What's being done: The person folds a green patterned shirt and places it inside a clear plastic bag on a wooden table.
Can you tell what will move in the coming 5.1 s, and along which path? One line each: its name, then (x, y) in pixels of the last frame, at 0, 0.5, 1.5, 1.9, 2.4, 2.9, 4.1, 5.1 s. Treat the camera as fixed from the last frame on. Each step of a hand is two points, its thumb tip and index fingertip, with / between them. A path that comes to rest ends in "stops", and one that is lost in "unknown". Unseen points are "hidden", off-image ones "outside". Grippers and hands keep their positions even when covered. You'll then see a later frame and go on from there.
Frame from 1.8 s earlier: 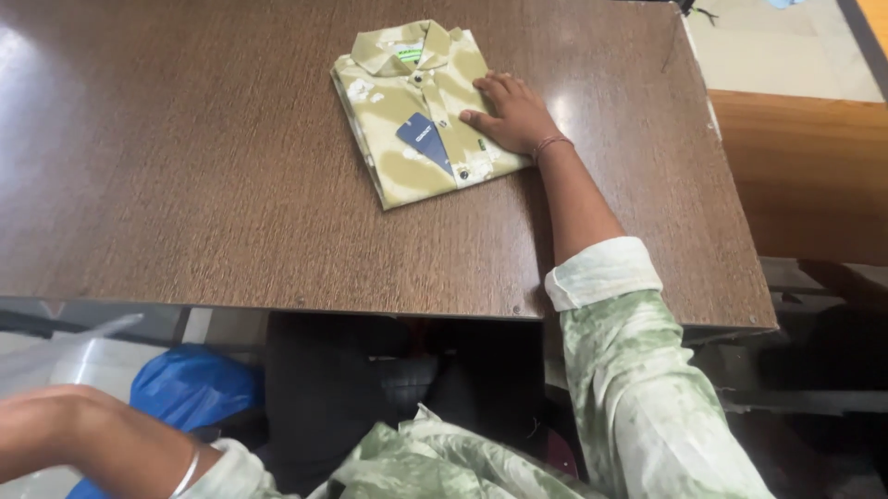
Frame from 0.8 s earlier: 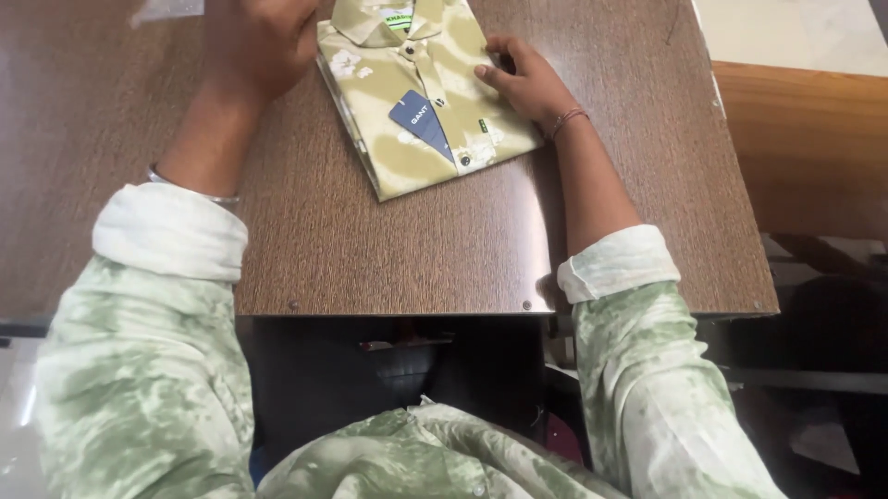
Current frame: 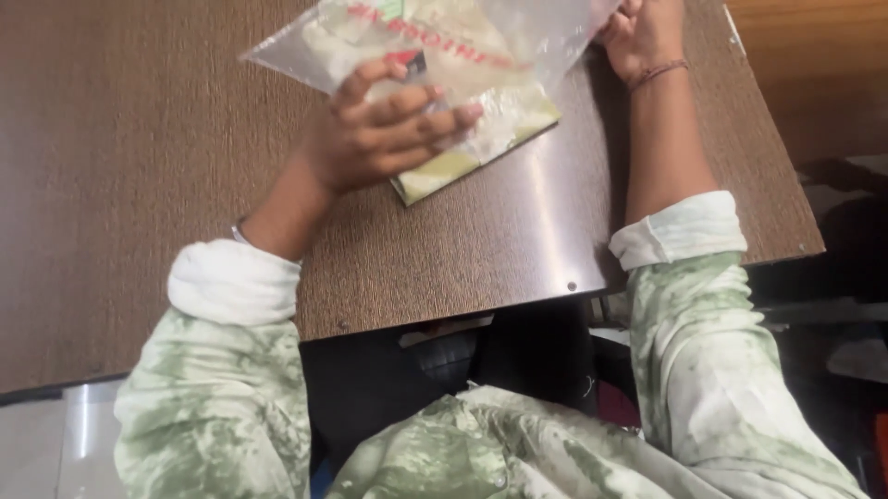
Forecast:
green patterned shirt: (441, 90) (441, 90) (441, 90) (441, 90) (441, 90) (441, 90) (464, 76) (595, 55)
clear plastic bag with red logo: (430, 58) (455, 13) outside (315, 28) (286, 53) (234, 49) (170, 31) (360, 56)
left hand: (449, 119)/(475, 119) (348, 60)/(351, 43) (387, 64)/(387, 40) (395, 63)/(367, 45) (397, 88)/(368, 42) (331, 50)/(325, 34) (257, 57)/(245, 26) (359, 130)/(361, 115)
right hand: outside outside (409, 80)/(430, 54) (392, 123)/(411, 95) (391, 138)/(404, 106) (401, 120)/(394, 57) (520, 43)/(547, 35) (647, 9)/(665, 13)

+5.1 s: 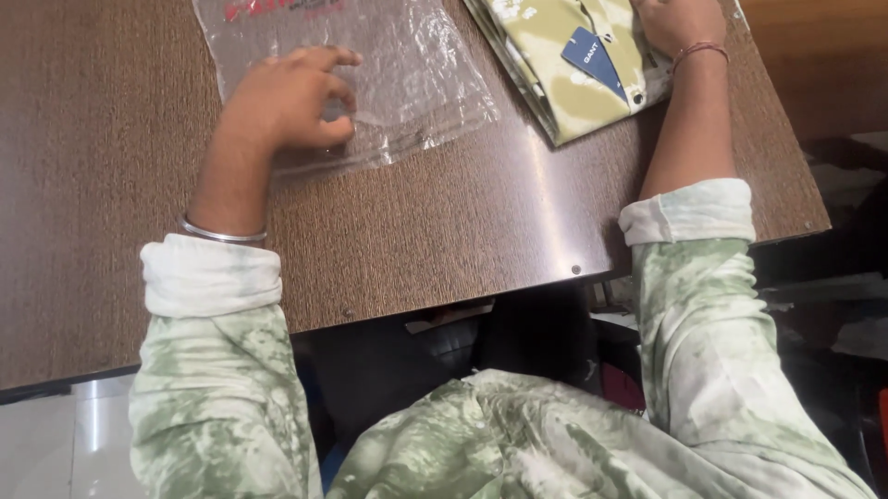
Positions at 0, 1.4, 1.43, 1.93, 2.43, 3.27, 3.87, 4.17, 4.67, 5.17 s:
green patterned shirt: (583, 42) (558, 34) (557, 33) (574, 23) (566, 25) (562, 25) (548, 40) (542, 36) (525, 9) outside
clear plastic bag with red logo: (340, 49) (331, 98) stops
left hand: (339, 123)/(341, 108) (417, 136)/(420, 123) (431, 118)/(435, 106) (497, 40)/(515, 37) (493, 38)/(516, 28) (503, 17)/(513, 0) (538, 99)/(541, 42) (535, 112)/(561, 52) (532, 70)/(507, 56) (521, 62)/(498, 40)
right hand: outside outside outside outside outside outside (579, 7)/outside (564, 13)/outside outside (509, 27)/outside

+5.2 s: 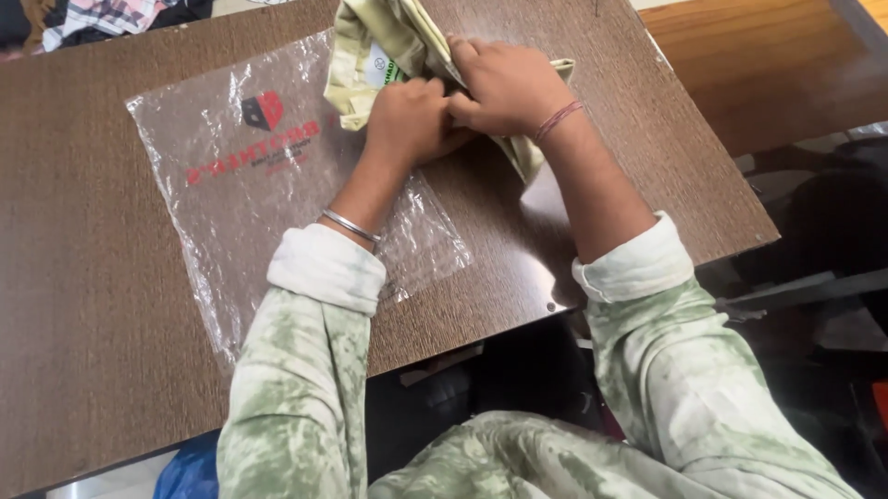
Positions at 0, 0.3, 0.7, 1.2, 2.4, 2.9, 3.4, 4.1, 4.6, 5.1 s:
green patterned shirt: (451, 76) (445, 83) (450, 78) (459, 82) (475, 59) (466, 71) (476, 64) (467, 73) (473, 67) (469, 82)
left hand: (474, 126)/(450, 109) (458, 110)/(450, 95) (482, 118)/(458, 88) (466, 113)/(455, 50) (420, 73)/(420, 77) (424, 95)/(401, 60) (423, 85)/(409, 40) (379, 42)/(376, 34) (406, 52)/(404, 51) (391, 44)/(387, 42)
right hand: (458, 98)/(459, 34) (466, 133)/(466, 62) (478, 136)/(468, 78) (477, 125)/(470, 82) (523, 63)/(496, 25) unknown

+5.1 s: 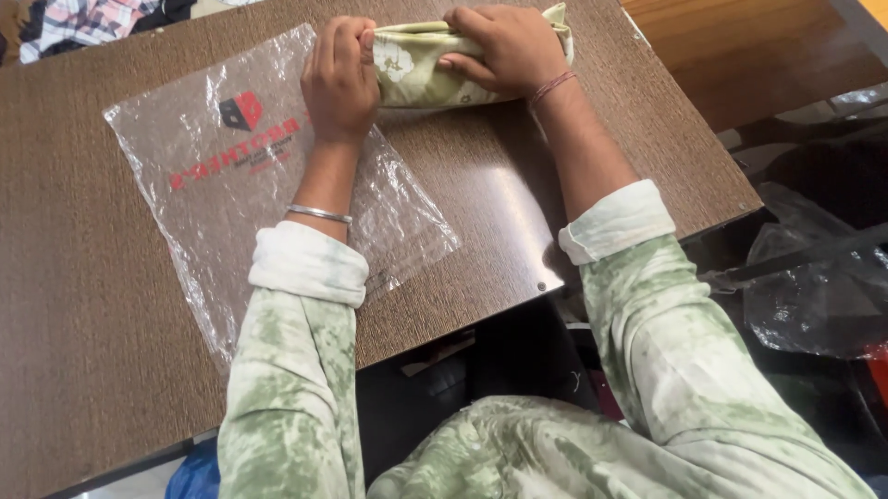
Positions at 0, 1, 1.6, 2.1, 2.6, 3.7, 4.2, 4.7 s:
green patterned shirt: (451, 65) (468, 41) (457, 49) hidden hidden (497, 34) (499, 40) (501, 42)
left hand: (367, 30)/(364, 29) (362, 76)/(329, 79) (381, 93)/(323, 70) (380, 94)/(320, 71) (382, 86)/(322, 63) (381, 88)/(323, 67) stops
right hand: (442, 61)/(453, 20) (441, 39)/(470, 18) (435, 53)/(459, 27) unknown

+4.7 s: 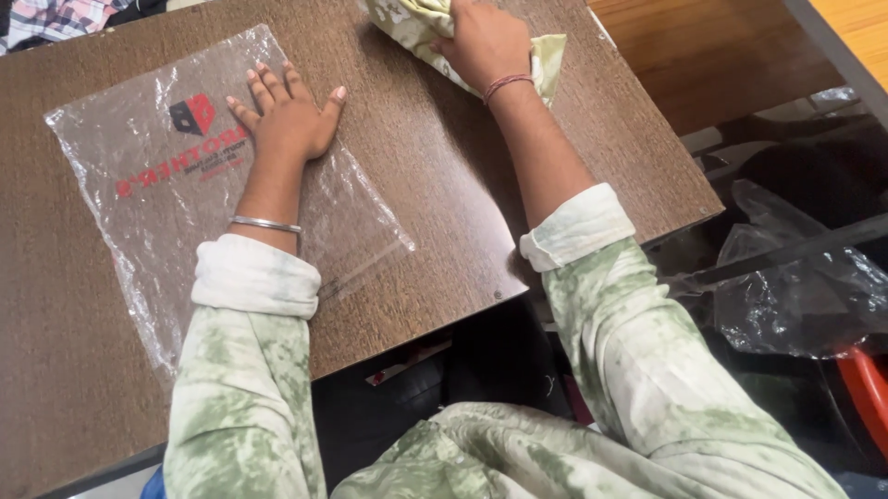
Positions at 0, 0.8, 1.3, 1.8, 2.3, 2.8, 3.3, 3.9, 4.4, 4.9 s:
green patterned shirt: (458, 39) (454, 38) (453, 36) (459, 39) (464, 46) (464, 49) (466, 46) (472, 45) stops
clear plastic bag with red logo: (222, 191) (222, 191) (253, 111) (258, 79) (260, 81) (270, 83) (266, 82) (277, 84) stops
left hand: (338, 89)/(281, 62) (304, 247)/(301, 219) (319, 184)/(320, 146) (287, 144)/(264, 105) (302, 158)/(285, 122) (290, 138)/(284, 118) (234, 108)/(235, 92) (257, 109)/(238, 91) (267, 116)/(267, 112) (277, 133)/(271, 119)
right hand: (431, 44)/(454, 18) (432, 42)/(456, 10) (433, 42)/(465, 17) (437, 45)/(468, 15) (437, 48)/(463, 23) (438, 50)/(464, 23) (440, 50)/(469, 21) stops

